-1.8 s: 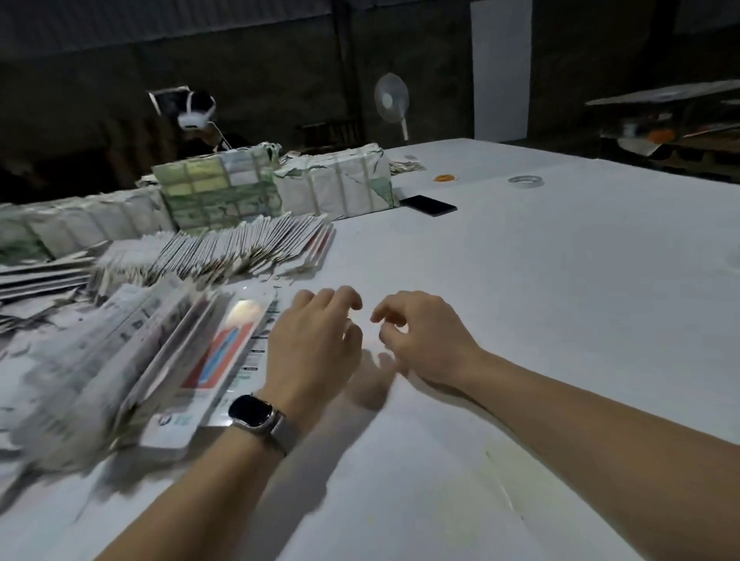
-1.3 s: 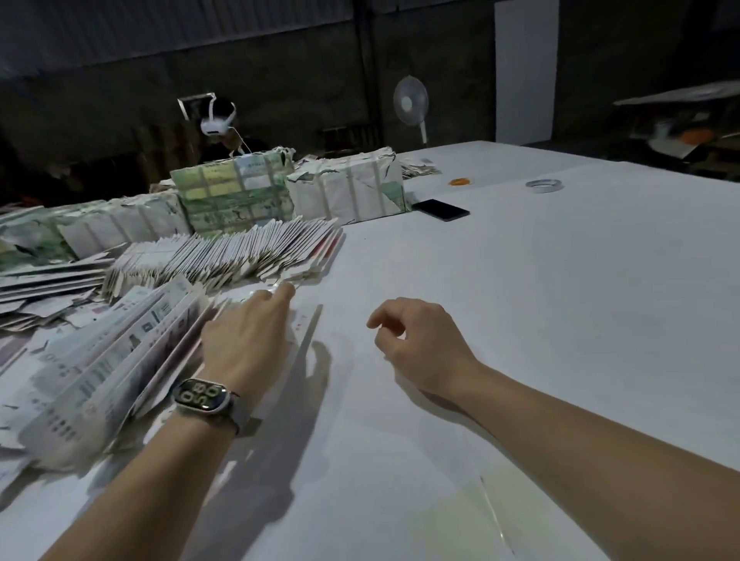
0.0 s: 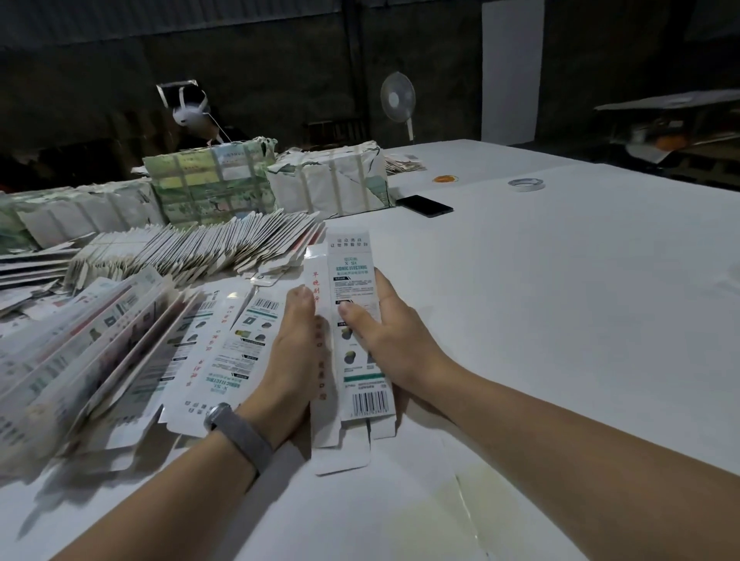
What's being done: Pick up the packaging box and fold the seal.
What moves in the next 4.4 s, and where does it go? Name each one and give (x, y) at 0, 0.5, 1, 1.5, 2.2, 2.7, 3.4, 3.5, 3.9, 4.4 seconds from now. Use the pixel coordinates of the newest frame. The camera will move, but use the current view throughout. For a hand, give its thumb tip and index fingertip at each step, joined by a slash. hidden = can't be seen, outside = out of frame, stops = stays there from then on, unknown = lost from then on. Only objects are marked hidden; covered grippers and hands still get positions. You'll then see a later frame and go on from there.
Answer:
white and coral toothbrush box: (350, 341) (359, 346) (349, 351) (355, 365) (360, 379) (366, 384) (374, 392) stops
left hand: (307, 284)/(338, 287) (344, 302)/(347, 287) (332, 288)/(366, 287) (351, 287)/(332, 256) (343, 297)/(339, 277) (344, 300)/(344, 278) (357, 305)/(354, 296) (353, 307)/(355, 296) (353, 304)/(345, 289) (355, 309)/(350, 289)
right hand: (340, 301)/(342, 269) (341, 304)/(344, 274) (333, 308)/(339, 297) (363, 307)/(339, 330) (369, 304)/(343, 304) (371, 296)/(362, 269) (377, 296)/(365, 310) (377, 295)/(367, 311) (374, 292)/(378, 286) (376, 293)/(367, 280)

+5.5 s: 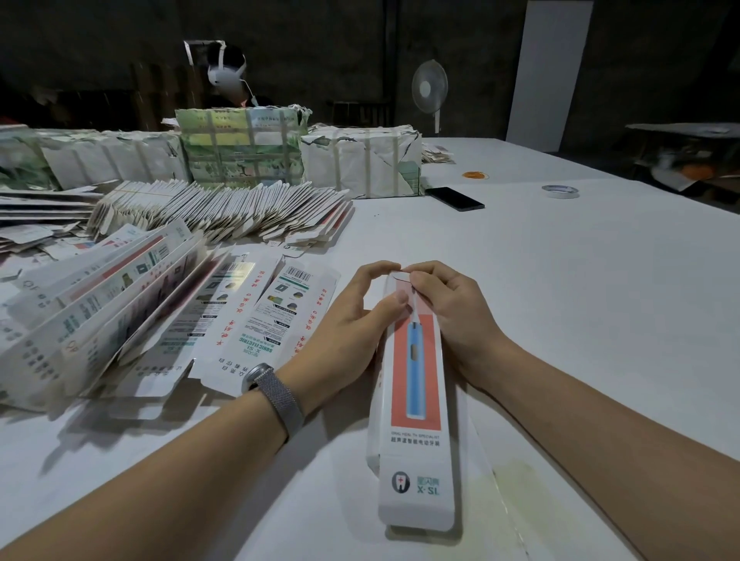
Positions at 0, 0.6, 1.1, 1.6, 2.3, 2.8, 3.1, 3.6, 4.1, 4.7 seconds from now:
white and coral toothbrush box: (415, 384) (414, 388) (408, 392) (401, 394) (398, 396) (398, 396) (397, 387) (398, 378) (400, 377) (412, 323)
left hand: (405, 294)/(404, 272) (411, 297)/(406, 274) (413, 298)/(411, 272) (410, 297)/(411, 263) (400, 296)/(405, 266) (402, 298)/(411, 272) (393, 290)/(400, 271) (389, 281)/(388, 264) (387, 282)/(390, 265) (369, 268)/(347, 258)
right hand: (414, 272)/(404, 285) (415, 273)/(410, 290) (415, 277)/(413, 294) (419, 274)/(412, 287) (418, 283)/(416, 292) (420, 280)/(414, 287) (415, 268)/(407, 277) (409, 269)/(420, 271) (412, 266)/(422, 277) (391, 327)/(396, 287)

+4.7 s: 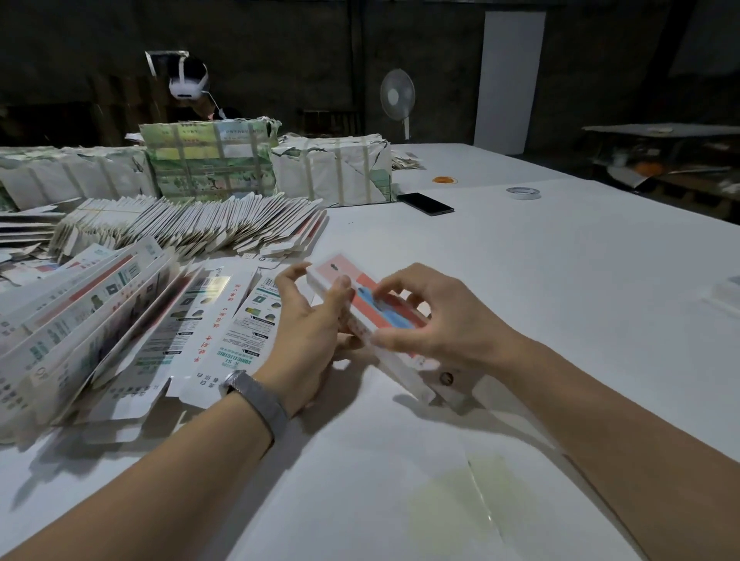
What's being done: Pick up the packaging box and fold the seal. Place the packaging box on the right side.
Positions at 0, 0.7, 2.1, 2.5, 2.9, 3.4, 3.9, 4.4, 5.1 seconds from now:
white and coral toothbrush box: (387, 327) (704, 264) hidden hidden hidden hidden hidden hidden hidden
white and coral toothbrush box: (240, 335) (240, 335) (240, 335) (282, 303) (297, 276) (354, 324) (360, 325) (335, 320) (349, 327)
left hand: (343, 277)/(321, 268) (338, 287)/(347, 273) (344, 305)/(343, 287) (309, 329)/(318, 305) (295, 252)/(312, 233) (333, 287)/(337, 261) (375, 292)/(335, 260) (344, 283)/(385, 290) (335, 270)/(363, 274)
right hand: (367, 332)/(370, 294) (682, 281)/(688, 248) (379, 304)/(369, 296) (379, 298)/(369, 296) (372, 276)/(366, 273) (348, 286)/(350, 260) (367, 262)/(361, 233) (346, 282)/(356, 247) (354, 284)/(346, 247)

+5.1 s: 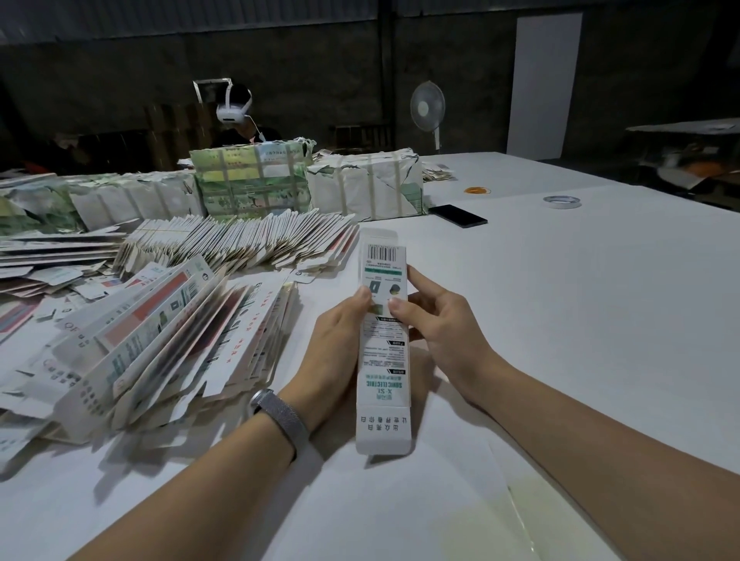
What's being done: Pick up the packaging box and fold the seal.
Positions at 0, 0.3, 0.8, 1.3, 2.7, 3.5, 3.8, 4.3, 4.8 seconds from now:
white and coral toothbrush box: (384, 345) (387, 363) (401, 378) (405, 381) (409, 390) (420, 398) (421, 404) (418, 407) (414, 409)
left hand: (369, 287)/(397, 291) (360, 285)/(357, 277) (386, 301)/(370, 274) (387, 300)/(379, 282) (394, 302)/(386, 285) (403, 317)/(391, 300) (409, 321)/(394, 304) (406, 322)/(397, 305) (411, 322)/(400, 301)
right hand: (388, 301)/(380, 264) (384, 318)/(363, 290) (397, 300)/(382, 275) (396, 299)/(390, 270) (401, 300)/(410, 276) (406, 281)/(408, 301) (403, 302)/(402, 306) stops

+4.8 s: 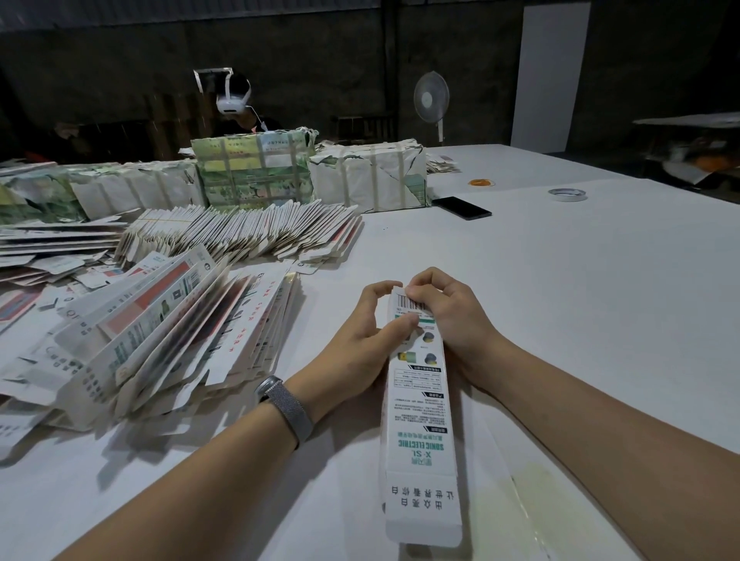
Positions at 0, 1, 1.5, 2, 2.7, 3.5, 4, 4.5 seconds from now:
white and coral toothbrush box: (417, 399) (409, 406) (400, 408) (388, 407) (397, 392) (403, 384) (413, 381) (428, 343)
left hand: (415, 313)/(404, 291) (409, 311)/(406, 282) (411, 312)/(407, 286) (411, 313)/(411, 285) (394, 299)/(395, 281) (393, 294)/(389, 279) (384, 293)/(376, 289) (368, 273)/(353, 270)
right hand: (406, 290)/(411, 300) (407, 292)/(413, 300) (415, 294)/(419, 299) (416, 300)/(420, 303) (410, 293)/(405, 278) (405, 285)/(412, 284) (407, 280)/(410, 271) (398, 325)/(400, 272)

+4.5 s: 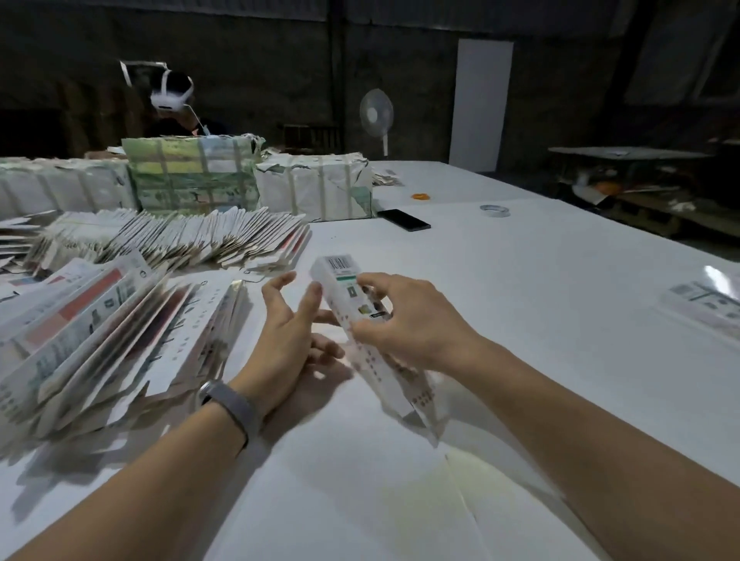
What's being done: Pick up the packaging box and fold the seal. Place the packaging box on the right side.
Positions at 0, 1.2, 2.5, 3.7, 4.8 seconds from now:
white and coral toothbrush box: (376, 341) outside hidden hidden hidden
white and coral toothbrush box: hidden hidden (260, 259) (364, 341) (371, 352)
left hand: (319, 279)/(304, 276) (323, 317)/(331, 326) (231, 265)/(263, 199) (362, 292)/(366, 280) (355, 300)/(359, 294)
right hand: (348, 326)/(349, 278) (627, 286)/(624, 277) (357, 311)/(350, 308) (373, 283)/(359, 303) (362, 295)/(353, 273)

